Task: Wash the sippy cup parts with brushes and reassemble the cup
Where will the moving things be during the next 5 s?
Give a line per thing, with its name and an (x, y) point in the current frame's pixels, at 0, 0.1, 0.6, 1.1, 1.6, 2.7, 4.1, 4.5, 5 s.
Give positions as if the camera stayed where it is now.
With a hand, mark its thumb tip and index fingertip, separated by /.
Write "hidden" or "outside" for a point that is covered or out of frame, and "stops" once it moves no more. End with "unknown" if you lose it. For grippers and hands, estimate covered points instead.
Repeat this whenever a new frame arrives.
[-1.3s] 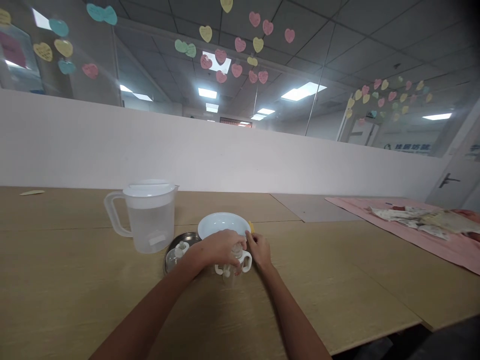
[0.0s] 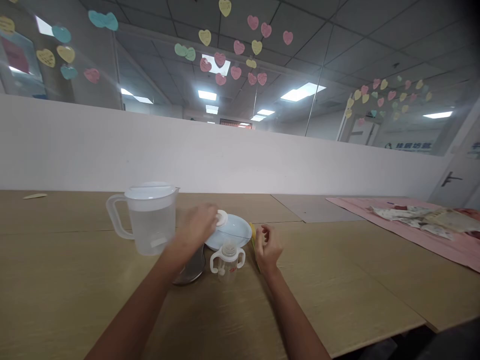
white collar with nipple: (221, 218) (237, 223) (258, 239) (268, 230) (239, 241) (232, 249) stops
left hand: (217, 216)/(213, 220) (230, 223)/(228, 226) (246, 245)/(247, 245) (244, 230)/(244, 231) (230, 258)/(228, 253) (237, 248)/(232, 232) (239, 252)/(228, 244) (244, 243)/(226, 244) (231, 254)/(237, 242)
right hand: (258, 232)/(261, 228) (249, 237)/(258, 225) (252, 241)/(254, 229) (257, 234)/(268, 224) (234, 249)/(237, 236) (225, 252)/(229, 240) (222, 256)/(237, 233) stops

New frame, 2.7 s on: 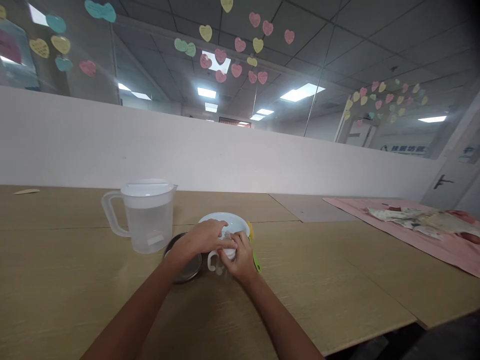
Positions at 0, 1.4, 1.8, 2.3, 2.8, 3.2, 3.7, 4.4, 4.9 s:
clear dome cap: (174, 260) (174, 260) (174, 260) (174, 260) (174, 260) (174, 260) (174, 260) (221, 223) (228, 233)
left hand: (235, 247)/(230, 230) (237, 250)/(225, 243) (242, 242)/(223, 243) (229, 253)/(235, 240) (231, 252)/(235, 227) (232, 251)/(235, 225) (208, 255)/(223, 227) (217, 227)/(219, 219) (231, 229)/(234, 222)
right hand: (222, 251)/(226, 238) (220, 255)/(235, 232) (220, 254)/(234, 235) (218, 254)/(234, 231) (218, 254)/(232, 232) (219, 254)/(232, 232) (219, 255)/(230, 234) (216, 255)/(232, 232) (216, 255)/(234, 231)

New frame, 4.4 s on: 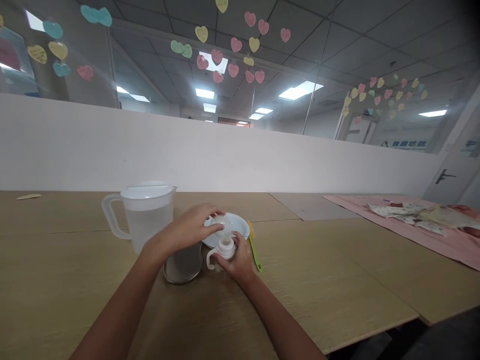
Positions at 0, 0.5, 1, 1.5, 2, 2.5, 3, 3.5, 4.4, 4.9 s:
clear dome cap: (220, 224) (226, 233) (228, 238) (228, 238) (227, 238) (227, 239) (230, 237) (240, 236) hidden hidden
left hand: (216, 227)/(219, 220) (231, 229)/(233, 223) (231, 236)/(237, 232) (231, 238)/(237, 221) (230, 240)/(234, 225) (221, 243)/(227, 221) (224, 260)/(228, 243) (222, 262)/(226, 246) (219, 263)/(224, 245) (220, 267)/(227, 251)
right hand: (217, 256)/(232, 232) (217, 255)/(234, 231) (216, 254)/(234, 228) (218, 249)/(233, 231) (217, 249)/(232, 232) (241, 240)/(246, 224) (229, 245)/(234, 228) (237, 244)/(248, 226) (235, 237)/(225, 239) (222, 251)/(229, 240)

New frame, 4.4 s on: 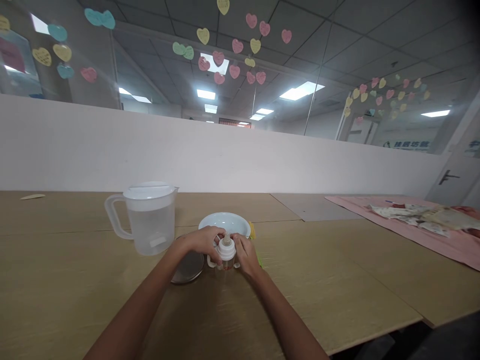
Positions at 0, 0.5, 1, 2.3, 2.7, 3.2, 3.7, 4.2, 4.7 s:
weighted straw with clear disc: hidden hidden hidden (224, 254) (226, 234) (208, 213) (217, 234) hidden hidden
white collar with nipple: (227, 247) (228, 245) (226, 245) (240, 232) (254, 227) (258, 224) (246, 226) (243, 232) (242, 237)
left hand: (220, 263)/(225, 245) (221, 267)/(228, 251) (220, 265)/(226, 248) (221, 269)/(230, 246) (237, 227)/(237, 230) (215, 206)/(214, 207) (216, 231)/(222, 230) (248, 237)/(250, 229) (242, 226)/(245, 235)
right hand: (236, 238)/(226, 239) (223, 251)/(231, 240) (229, 250)/(232, 232) (238, 241)/(244, 227) (248, 236)/(260, 228) (254, 230)/(265, 224) (243, 233)/(251, 224) (240, 238)/(249, 221) (234, 244)/(247, 227)

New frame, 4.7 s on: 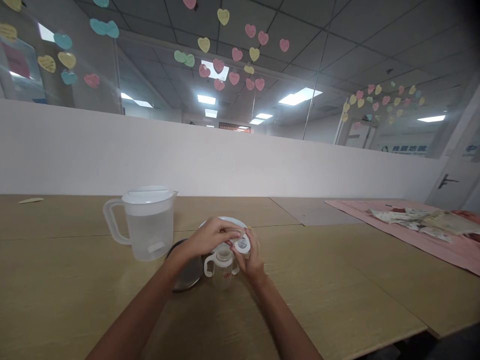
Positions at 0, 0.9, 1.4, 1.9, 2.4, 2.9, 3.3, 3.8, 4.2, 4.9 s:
white collar with nipple: (241, 243) (238, 243) (242, 238) (238, 236) (226, 242) stops
clear plastic pitcher with lid: (150, 223) (151, 225) (150, 223) (146, 215) (168, 204) (180, 203) (179, 202) (183, 202) (185, 204) (191, 215)
left hand: (241, 232)/(244, 240) (163, 191)/(159, 202) (131, 194)/(118, 196) (158, 192)/(140, 179) (193, 198)/(184, 177) (206, 206)/(201, 184) (205, 206)/(200, 183) (209, 207)/(205, 185) (210, 204)/(204, 182) (217, 215)/(214, 189)
right hand: (234, 249)/(246, 232) (233, 243)/(237, 238) (240, 239)/(244, 230) (239, 242)/(237, 229) (244, 243)/(236, 241) (254, 235)/(252, 232) (253, 234)/(255, 229) stops

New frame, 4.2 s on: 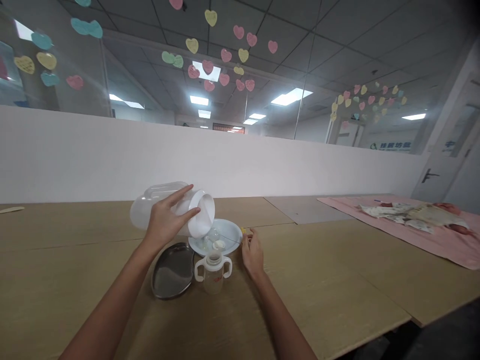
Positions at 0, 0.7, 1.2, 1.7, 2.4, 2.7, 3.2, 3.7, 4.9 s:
weighted straw with clear disc: (211, 244) (211, 244) (211, 244) (211, 244) (214, 243) (216, 243) (218, 242) (213, 222) (209, 213)
clear plastic pitcher with lid: (173, 209) (179, 221) (180, 219) (140, 224) (140, 231) stops
yellow sponge brush with green handle: (245, 234) (245, 234) (245, 234) (245, 234) (246, 245) (247, 244) (250, 224) (236, 227) (234, 238)
left hand: (198, 208)/(192, 186) (204, 220)/(202, 193) (202, 217)/(198, 190) (129, 190)/(104, 190) (116, 202)/(86, 206) (148, 193)/(137, 184) (215, 244)/(221, 246) (214, 219)/(218, 222) (212, 209)/(215, 208)
right hand: (247, 235)/(250, 229) (247, 235)/(248, 231) (246, 236)/(246, 232) (247, 237)/(247, 233) (251, 251)/(249, 245) (249, 252)/(248, 251) (255, 236)/(252, 232) (241, 237)/(238, 231) (242, 245)/(238, 242)

